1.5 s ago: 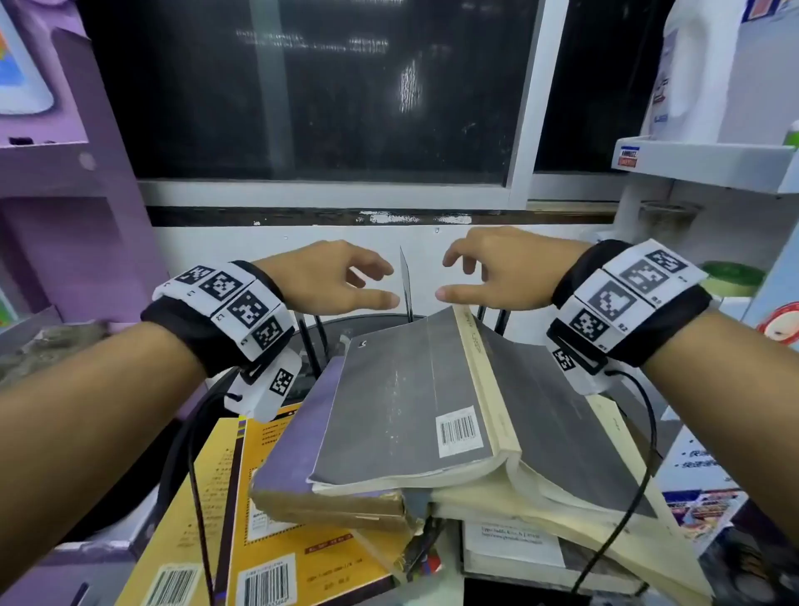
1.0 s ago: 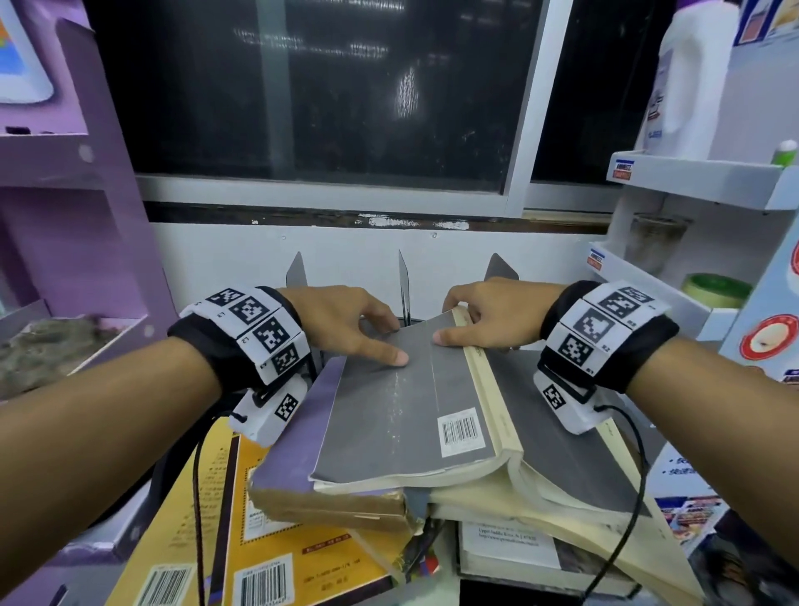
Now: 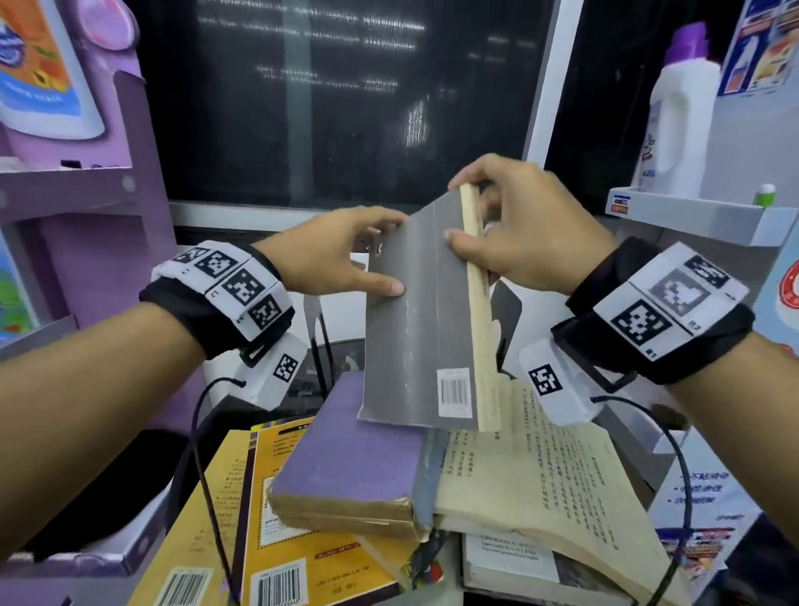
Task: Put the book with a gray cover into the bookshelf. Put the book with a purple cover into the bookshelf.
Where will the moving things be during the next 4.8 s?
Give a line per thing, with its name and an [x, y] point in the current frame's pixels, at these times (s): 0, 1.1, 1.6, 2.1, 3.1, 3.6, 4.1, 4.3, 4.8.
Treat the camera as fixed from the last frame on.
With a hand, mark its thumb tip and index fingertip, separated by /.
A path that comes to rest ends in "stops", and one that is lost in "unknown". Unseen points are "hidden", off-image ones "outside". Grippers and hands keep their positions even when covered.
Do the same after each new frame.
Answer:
gray-covered book: [431, 319] [399, 307] [342, 265] [295, 288] [269, 319] [253, 323] [249, 321] [258, 340] [258, 340]
thick purple book: [356, 456] [356, 456] [356, 456] [356, 456] [356, 456] [356, 456] [356, 456] [356, 456] [346, 443]
left hand: [400, 287]/[408, 221] [391, 282]/[391, 196] [337, 296]/[319, 232] [338, 302]/[319, 266] [339, 336]/[323, 301] [333, 349]/[322, 303] [323, 346]/[303, 294] [308, 340]/[294, 305] [331, 411]/[321, 406]
right hand: [443, 233]/[451, 189] [424, 243]/[423, 197] [375, 210]/[376, 191] [337, 244]/[344, 228] [328, 281]/[329, 290] [313, 310]/[326, 304] [322, 307]/[331, 278] [345, 318]/[363, 294] [369, 412]/[413, 400]

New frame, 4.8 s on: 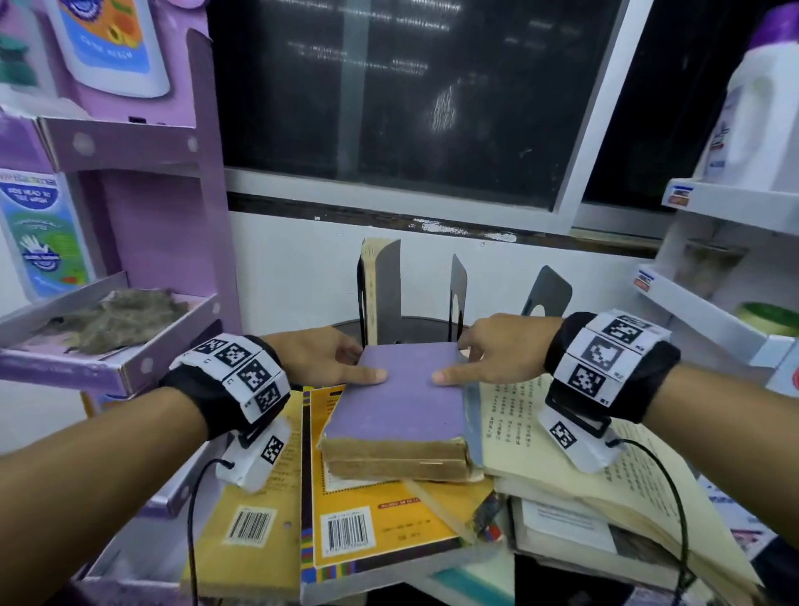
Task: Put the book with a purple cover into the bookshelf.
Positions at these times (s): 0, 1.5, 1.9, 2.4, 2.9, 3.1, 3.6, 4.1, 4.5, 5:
gray-covered book: [381, 300] [381, 300] [381, 300] [381, 300] [381, 300] [381, 300] [381, 300] [352, 293] [340, 293] [334, 302]
thick purple book: [402, 406] [405, 403] [397, 374] [408, 341] [404, 345] [403, 338] [426, 289] [416, 277] [397, 285] [391, 303]
left hand: [392, 374]/[373, 371] [401, 379]/[394, 374] [387, 361]/[387, 332] [396, 347]/[371, 263] [393, 350]/[370, 262] [393, 344]/[370, 257] [381, 300]/[372, 228] [376, 297]/[374, 242] [374, 299]/[374, 256] [378, 300]/[372, 261]
right hand: [431, 377]/[466, 372] [430, 389]/[454, 394] [431, 368]/[418, 319] [436, 335]/[468, 230] [429, 303]/[445, 269] [428, 292]/[447, 263] [438, 246]/[479, 228] [425, 235]/[465, 222] [400, 250]/[438, 232] [393, 271]/[431, 252]

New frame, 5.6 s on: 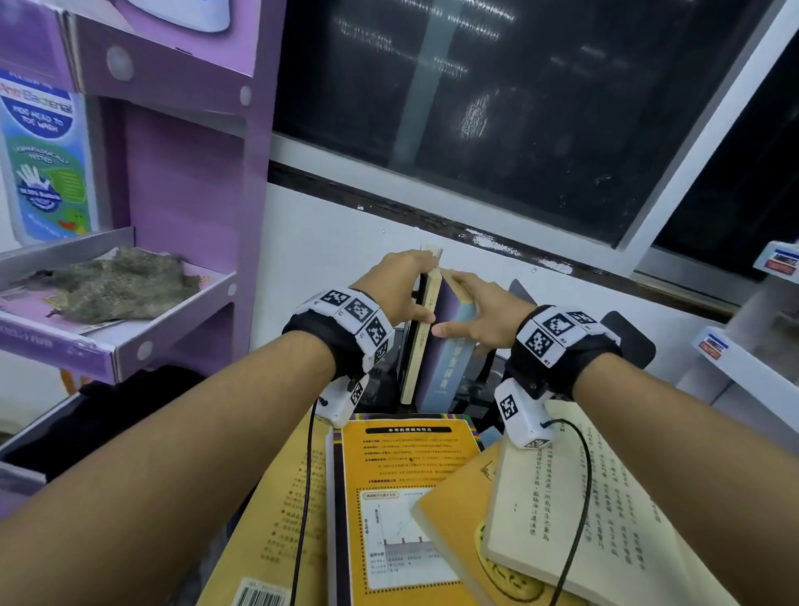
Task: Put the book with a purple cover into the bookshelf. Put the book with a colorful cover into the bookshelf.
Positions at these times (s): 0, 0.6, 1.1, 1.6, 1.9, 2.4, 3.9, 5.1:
gray-covered book: [421, 335] [427, 339] [429, 334] [441, 346] [505, 351] stops
thick purple book: [446, 344] [441, 347] [442, 344] [479, 350] stops
colorful blue-covered book: [605, 512] [605, 512] [605, 512] [605, 512] [605, 512] [575, 497] [544, 462] [589, 492]
left hand: [432, 322]/[432, 279] [431, 323]/[433, 277] [431, 324]/[438, 266] [458, 320]/[459, 263] [542, 363]/[529, 324] [637, 484]/[561, 423] [655, 340]/[629, 324] [676, 519]/[634, 490]
right hand: [430, 331]/[448, 276] [432, 347]/[444, 283] [432, 345]/[442, 279] [474, 342]/[485, 263] [570, 382]/[565, 327] [729, 531]/[677, 467] [750, 551]/[697, 478] [774, 569]/[727, 541]

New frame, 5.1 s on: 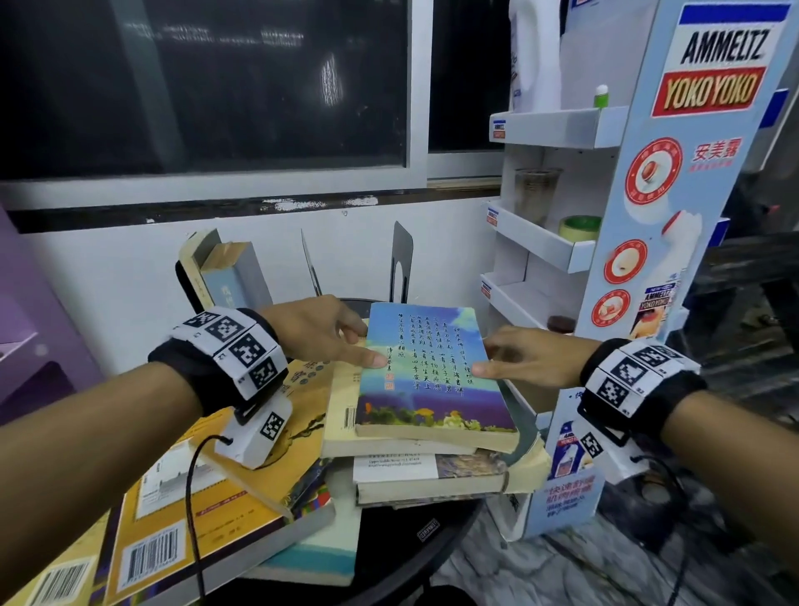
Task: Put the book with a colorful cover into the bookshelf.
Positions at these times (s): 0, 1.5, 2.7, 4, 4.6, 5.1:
colorful blue-covered book: [428, 372] [397, 263] [412, 274] [263, 239] [254, 262] [256, 285]
left hand: [385, 359]/[370, 353] [344, 269]/[351, 216] [435, 315]/[396, 199] [231, 302]/[221, 236] [239, 300]/[229, 271] [238, 303]/[221, 277]
right hand: [476, 361]/[466, 357] [436, 254]/[471, 210] [409, 217]/[441, 197] [250, 169]/[272, 152] [239, 203]/[259, 187] [234, 227]/[258, 219]

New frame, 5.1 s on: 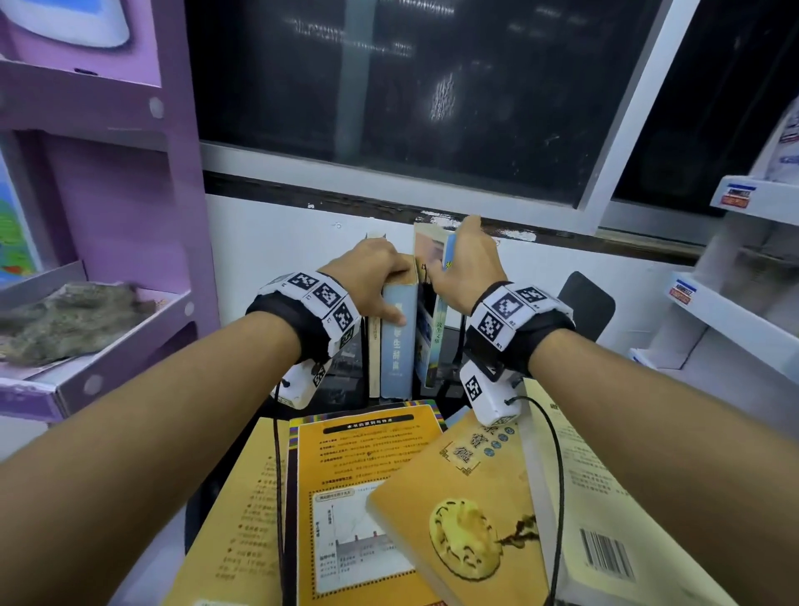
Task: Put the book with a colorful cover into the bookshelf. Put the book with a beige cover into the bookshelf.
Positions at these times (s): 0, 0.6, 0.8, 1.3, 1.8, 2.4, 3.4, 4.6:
colorful blue-covered book: [432, 310] [431, 322] [429, 322] [423, 322] [419, 334] stops
beige paperback book: [605, 506] [605, 506] [605, 506] [605, 506] [605, 506] [605, 506] [609, 492] [614, 369]
left hand: [405, 324]/[390, 289] [406, 323]/[395, 288] [406, 325]/[403, 283] [406, 325]/[396, 286] [411, 321]/[399, 276] [512, 386]/[484, 351] [594, 467]/[537, 450] [569, 341]/[590, 275]
right hand: [431, 243]/[455, 239] [425, 302]/[429, 248] [422, 334]/[425, 255] [416, 322]/[419, 255] [451, 321]/[447, 249] [609, 411]/[605, 360] [644, 480]/[655, 487] [664, 377]/[712, 294]

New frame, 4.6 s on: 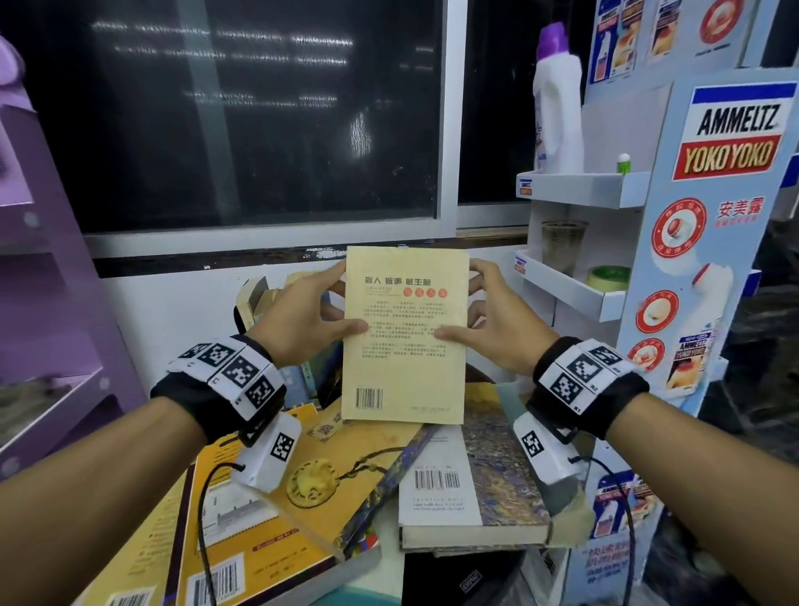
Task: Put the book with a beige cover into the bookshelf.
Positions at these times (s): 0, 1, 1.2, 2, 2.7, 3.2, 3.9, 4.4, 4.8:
beige paperback book: [404, 335] [385, 336] [371, 329] [317, 311] [304, 318] [310, 329] [314, 342] stops
left hand: [366, 323]/[372, 274] [344, 324]/[346, 279] [323, 323]/[320, 261] [299, 335]/[304, 286] [298, 333]/[282, 306] [299, 334]/[276, 307] [299, 334]/[288, 296] [297, 336]/[278, 307] [297, 336]/[280, 308]
right hand: [437, 331]/[458, 267] [416, 288]/[431, 260] [393, 281]/[412, 253] [323, 261]/[341, 239] [295, 280]/[310, 260] [301, 294]/[319, 272] [300, 331]/[299, 286] [303, 351]/[298, 290] [302, 347]/[296, 288]

